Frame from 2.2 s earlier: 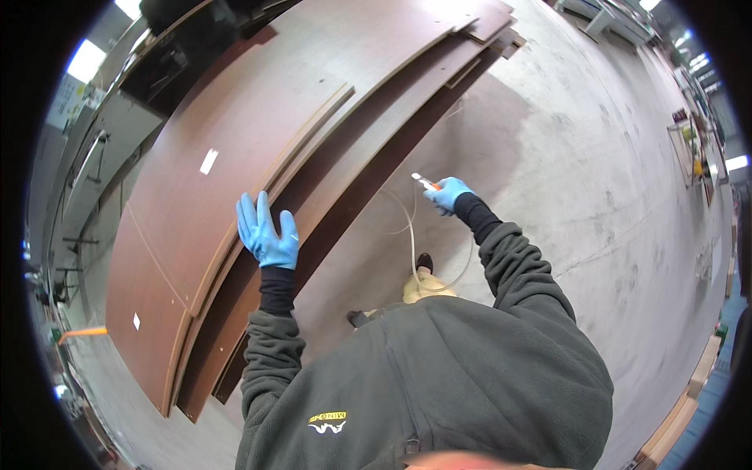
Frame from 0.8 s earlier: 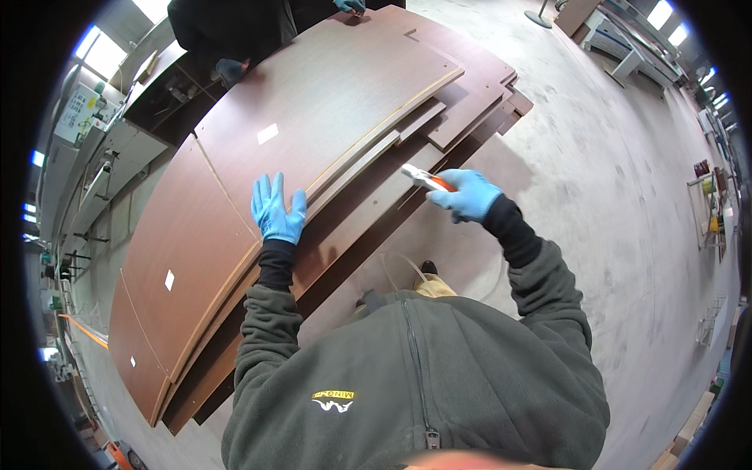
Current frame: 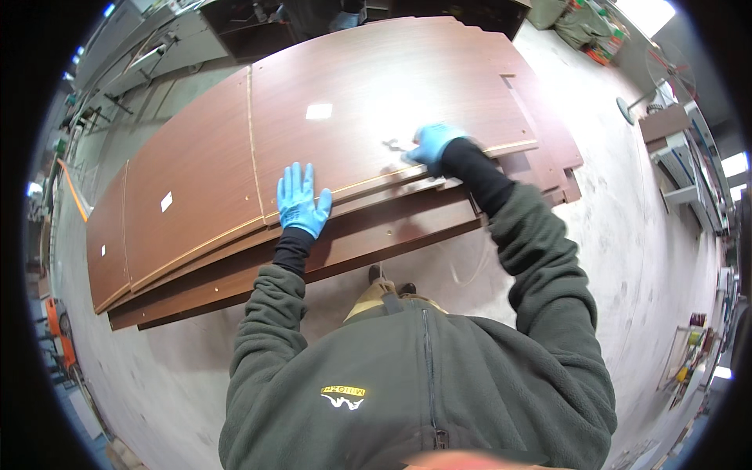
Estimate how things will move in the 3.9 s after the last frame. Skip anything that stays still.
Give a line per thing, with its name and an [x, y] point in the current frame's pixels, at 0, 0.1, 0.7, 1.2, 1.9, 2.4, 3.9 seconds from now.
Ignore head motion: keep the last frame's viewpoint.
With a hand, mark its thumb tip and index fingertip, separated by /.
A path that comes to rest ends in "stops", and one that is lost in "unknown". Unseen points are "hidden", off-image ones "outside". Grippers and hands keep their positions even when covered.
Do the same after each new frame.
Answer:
air blow gun with orange trigger: [404, 148] [332, 172] [441, 118] [576, 188] [570, 150] [556, 81] [597, 185]
left hand: [325, 192]/[309, 166] [325, 193]/[310, 167] [331, 197]/[308, 169] [468, 178]/[459, 145] [500, 171]/[491, 137] [496, 174]/[486, 138] [518, 217]/[505, 195]
right hand: [405, 156]/[419, 149] [338, 178]/[356, 176] [439, 125]/[440, 127] [573, 197]/[576, 191] [574, 161]/[570, 155] [554, 87]/[556, 93] [598, 193]/[597, 195]

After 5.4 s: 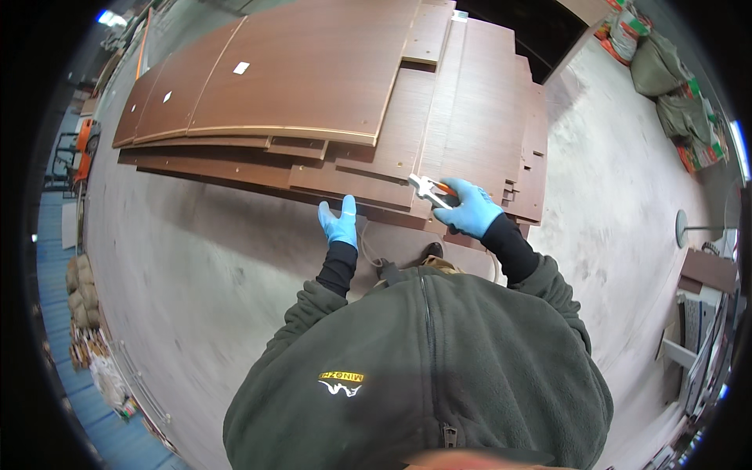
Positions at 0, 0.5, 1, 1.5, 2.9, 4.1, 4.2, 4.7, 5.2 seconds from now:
air blow gun with orange trigger: [434, 192] [408, 185] [485, 155] [496, 129] [392, 161] [204, 128] [215, 104] [219, 83] [256, 18]
left hand: [350, 198]/[323, 200] [318, 141]/[338, 141] [325, 124]/[338, 126] [328, 125]/[339, 128] [357, 221]/[371, 223] [194, 137]/[183, 129] [199, 129]/[186, 119] [204, 126]/[196, 115] [201, 126]/[195, 115]
right hand: [443, 209]/[447, 185] [409, 202]/[416, 190] [475, 168]/[484, 165] [493, 139]/[494, 141] [391, 181]/[395, 168] [204, 133]/[216, 130] [213, 113]/[225, 107] [219, 83]/[226, 80] [254, 23]/[262, 24]

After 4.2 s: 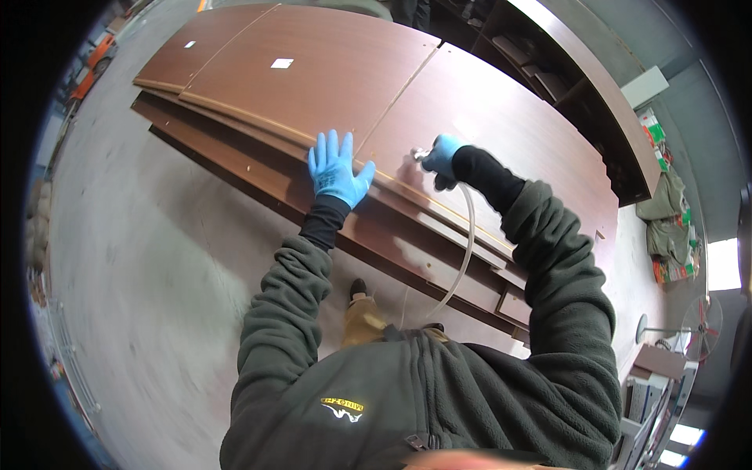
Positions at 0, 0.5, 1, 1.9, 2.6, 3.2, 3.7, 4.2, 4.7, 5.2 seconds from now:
air blow gun with orange trigger: [423, 155] [428, 124] [469, 61] [421, 111] [279, 118] [207, 85] [275, 27] [221, 62] [149, 123] [128, 201]
left hand: [368, 166]/[349, 136] [378, 168]/[363, 138] [379, 168]/[364, 139] [376, 165]/[360, 136] [274, 152]/[258, 130] [196, 116]/[187, 100] [199, 103]/[194, 88] [189, 109]/[193, 89] [158, 151]/[164, 137] [146, 217]/[155, 205]
right hand: [422, 169]/[434, 169] [437, 127]/[449, 133] [464, 64]/[471, 73] [431, 117]/[427, 121] [281, 132]/[292, 121] [209, 88]/[217, 90] [272, 29]/[279, 34] [217, 64]/[225, 67] [139, 133]/[153, 129] [118, 209]/[134, 205]

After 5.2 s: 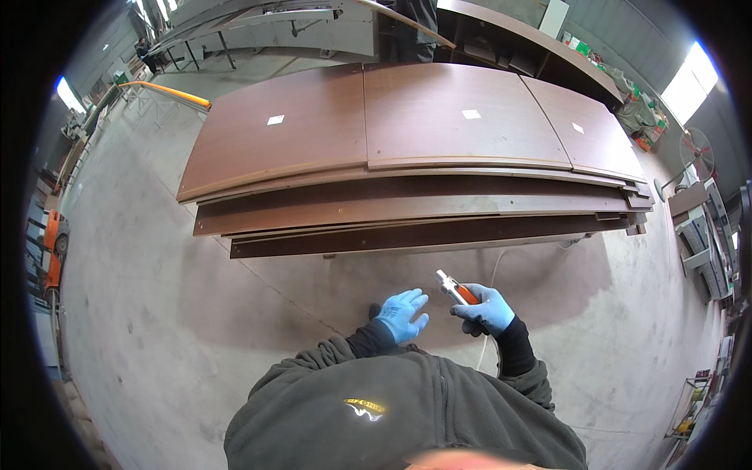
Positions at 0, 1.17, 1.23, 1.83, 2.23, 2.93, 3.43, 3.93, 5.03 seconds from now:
air blow gun with orange trigger: [456, 290] [437, 299] [438, 300] [428, 294] [410, 282] [277, 135] [239, 107] [240, 87] [372, 119]
left hand: [425, 316]/[424, 296] [412, 311]/[410, 292] [412, 311]/[409, 292] [413, 317]/[408, 298] [396, 276]/[411, 270] [287, 161]/[275, 151] [289, 165]/[275, 151] [287, 163]/[274, 151] [284, 169]/[271, 152]
right hand: [455, 309]/[454, 294] [437, 320]/[440, 300] [438, 321]/[441, 301] [436, 318]/[443, 277] [421, 308]/[421, 267] [287, 141]/[287, 122] [245, 105]/[245, 108] [241, 89]/[247, 86] [383, 123]/[389, 124]

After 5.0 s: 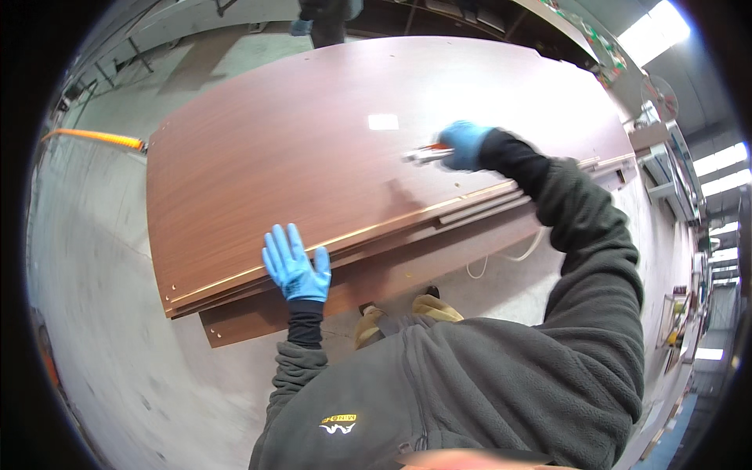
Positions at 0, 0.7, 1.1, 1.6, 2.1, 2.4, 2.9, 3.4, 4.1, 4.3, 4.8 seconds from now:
air blow gun with orange trigger: [428, 154] [521, 170] [486, 90] [609, 141] [617, 169] [620, 184] [636, 189] [645, 168] [613, 151] [591, 99] [618, 145]
left hand: [320, 247]/[289, 226] [441, 187]/[422, 162] [442, 193]/[424, 165] [470, 172]/[459, 148] [528, 162]/[524, 140] [524, 161]/[520, 140] [523, 156]/[516, 138] [582, 153]/[579, 138] [607, 173]/[604, 156] [604, 173]/[602, 157] [606, 163]/[605, 155]
right hand: [449, 163]/[451, 160] [535, 182]/[532, 176] [497, 100]/[491, 95] [610, 147]/[613, 149] [622, 177]/[620, 177] [626, 192]/[620, 187] [641, 199]/[636, 190] [648, 177]/[649, 165] [619, 152]/[614, 147] [597, 104]/[593, 101] [622, 138]/[620, 138]

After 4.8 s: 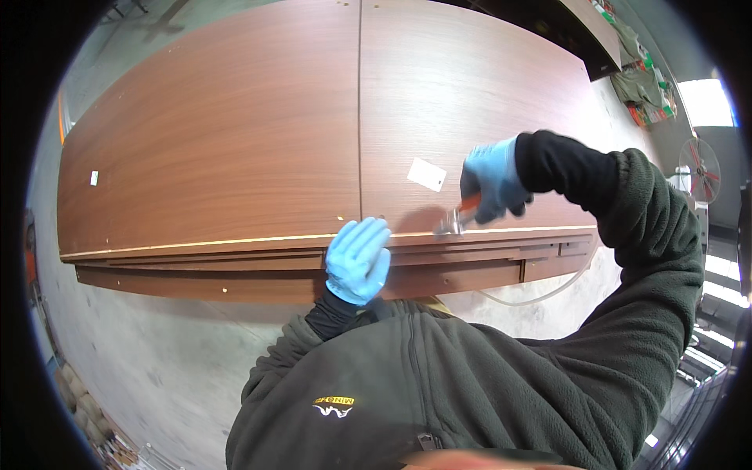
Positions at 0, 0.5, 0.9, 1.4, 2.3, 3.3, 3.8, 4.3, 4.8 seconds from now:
air blow gun with orange trigger: [459, 216] [448, 62] [417, 80] [434, 78] [617, 169] [620, 200] [604, 117] [609, 155] [611, 201]
left hand: [382, 250]/[386, 229] [380, 222]/[375, 205] [369, 192]/[370, 217] [363, 199]/[366, 222] [488, 191]/[486, 167] [547, 182]/[546, 157] [556, 190]/[558, 162] stops
right hand: [481, 202]/[486, 198] [462, 69]/[466, 69] [429, 80]/[438, 79] [458, 87]/[459, 87] [619, 175]/[619, 179] [621, 207]/[622, 206] [604, 122]/[605, 122] [610, 159]/[614, 161] [614, 205]/[616, 207]

